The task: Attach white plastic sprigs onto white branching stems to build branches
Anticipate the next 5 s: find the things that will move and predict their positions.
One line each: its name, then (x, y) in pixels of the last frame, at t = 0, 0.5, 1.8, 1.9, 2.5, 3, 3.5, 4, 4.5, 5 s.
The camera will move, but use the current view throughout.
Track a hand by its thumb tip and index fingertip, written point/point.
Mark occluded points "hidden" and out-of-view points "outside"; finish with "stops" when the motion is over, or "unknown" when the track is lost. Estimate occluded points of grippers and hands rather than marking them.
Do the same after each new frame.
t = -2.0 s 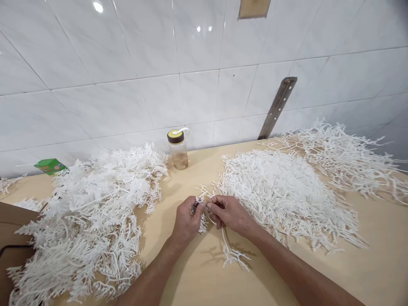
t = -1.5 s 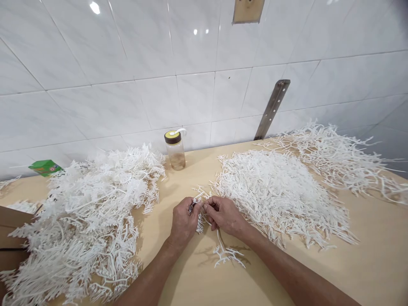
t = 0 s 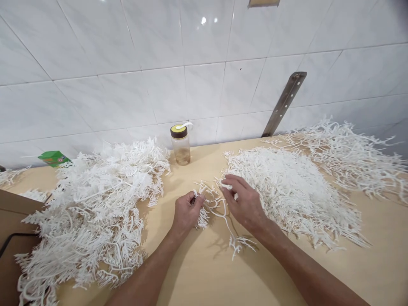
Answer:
white plastic branching stem with sprigs: (223, 217) (217, 219) (223, 215) (223, 214) (213, 215) (219, 210) (219, 212) (200, 227) (217, 209) (203, 220)
left hand: (204, 194)/(198, 207) (204, 196)/(194, 209) (193, 187)/(202, 196) (193, 186)/(201, 196) (196, 187)/(202, 196) (191, 185)/(198, 193) (194, 185)/(199, 193) (193, 185)/(198, 194) (197, 186)/(199, 188) (193, 191)/(192, 180)
right hand: (225, 187)/(221, 184) (210, 203)/(209, 207) (243, 176)/(243, 175) (229, 186)/(227, 188) (208, 211)/(200, 209) (220, 197)/(215, 197) (225, 194)/(220, 195) (209, 205)/(208, 205) (227, 189)/(221, 182) (210, 203)/(205, 203)

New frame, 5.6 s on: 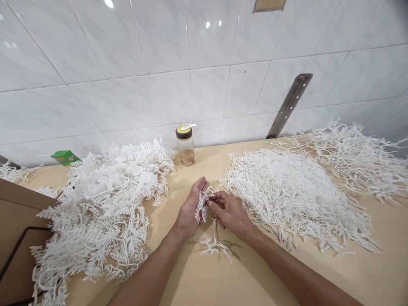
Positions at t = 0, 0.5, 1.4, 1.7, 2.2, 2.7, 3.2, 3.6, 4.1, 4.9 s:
white plastic branching stem with sprigs: (212, 221) (213, 220) (224, 212) (224, 212) (224, 212) (223, 212) (223, 214) (224, 213) (224, 213) (219, 214)
left hand: (196, 185)/(205, 178) (199, 187)/(205, 184) (221, 202)/(219, 200) (216, 196)/(213, 206) (216, 196)/(209, 207) (217, 196)/(208, 206) (216, 196)/(207, 207) (215, 196)/(208, 207) (215, 198)/(209, 207) (216, 199)/(211, 205)
right hand: (208, 203)/(209, 201) (213, 197)/(214, 196) (217, 193)/(221, 190) (216, 194)/(219, 192) (219, 192)/(219, 193) (216, 197)/(215, 202) stops

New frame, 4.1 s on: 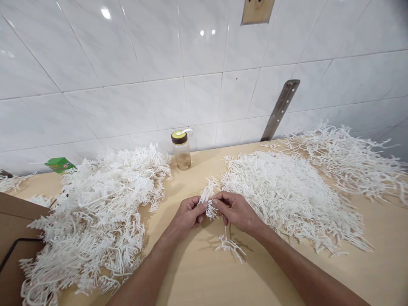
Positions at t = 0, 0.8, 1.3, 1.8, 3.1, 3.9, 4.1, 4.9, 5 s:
right hand: (213, 201)/(212, 206) (213, 203)/(212, 208) (231, 182)/(232, 188) (214, 202)/(210, 202) (244, 181)/(244, 178) (214, 205)/(211, 209) (214, 206)/(212, 211) (211, 206)/(213, 215) (210, 206)/(212, 213)

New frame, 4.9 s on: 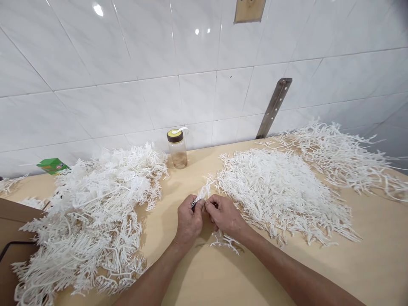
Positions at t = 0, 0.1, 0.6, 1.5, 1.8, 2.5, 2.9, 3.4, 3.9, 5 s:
white plastic branching stem with sprigs: (212, 211) (211, 211) (211, 209) (220, 208) (214, 208) (212, 210) (211, 210) (212, 210) (210, 208) (208, 207)
right hand: (207, 204)/(210, 212) (206, 203)/(208, 210) (205, 203)/(206, 209) (252, 173)/(251, 167) (208, 201)/(205, 204) (205, 207)/(208, 211) (207, 209)/(209, 211) (204, 203)/(205, 207) (205, 210)/(207, 213) (206, 206)/(210, 208)

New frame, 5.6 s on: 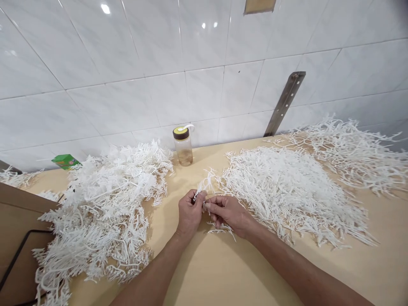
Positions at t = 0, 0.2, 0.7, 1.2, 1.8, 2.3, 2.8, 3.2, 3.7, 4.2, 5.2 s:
white plastic branching stem with sprigs: (213, 205) (213, 205) (214, 204) (214, 204) (213, 197) (226, 207) (223, 209) (203, 215) (187, 221) (189, 226) (192, 237)
left hand: (205, 191)/(203, 202) (206, 192)/(204, 203) (208, 193)/(204, 205) (207, 193)/(204, 206) (202, 188)/(198, 198) (197, 192)/(199, 191) (194, 194)/(197, 190) (192, 192)/(196, 188) (188, 188)/(190, 190) (201, 198)/(201, 202) (199, 198)/(198, 199)
right hand: (204, 204)/(208, 211) (203, 206)/(210, 214) (204, 204)/(212, 213) (206, 204)/(213, 212) (204, 225)/(206, 229) (248, 173)/(248, 168) (230, 194)/(225, 197) (222, 196)/(222, 198) (199, 223)/(200, 223) (227, 187)/(227, 176) (230, 192)/(223, 189)

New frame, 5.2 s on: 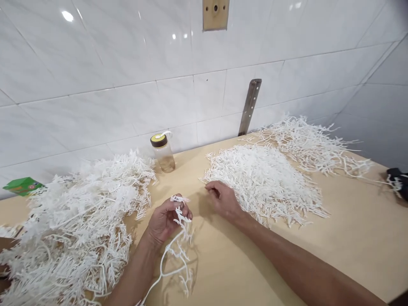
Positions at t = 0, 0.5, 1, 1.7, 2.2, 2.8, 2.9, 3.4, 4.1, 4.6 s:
white plastic branching stem with sprigs: (177, 247) (187, 248) (189, 246) (189, 238) (186, 236) (190, 240) (189, 240) (188, 243) (189, 245) (190, 247)
left hand: (181, 204)/(180, 206) (201, 205)/(202, 212) (202, 203)/(201, 211) (200, 200)/(197, 213) (198, 200)/(197, 213) (200, 201)/(197, 205) (200, 201)/(199, 208) (202, 203)/(199, 210) stops
right hand: (211, 193)/(205, 191) (204, 190)/(201, 199) (203, 197)/(203, 201) (204, 195)/(201, 197) (203, 200)/(198, 199) (203, 196)/(206, 203) (202, 197)/(205, 204) (201, 199)/(203, 205) (204, 202)/(203, 206) (216, 186)/(213, 189)

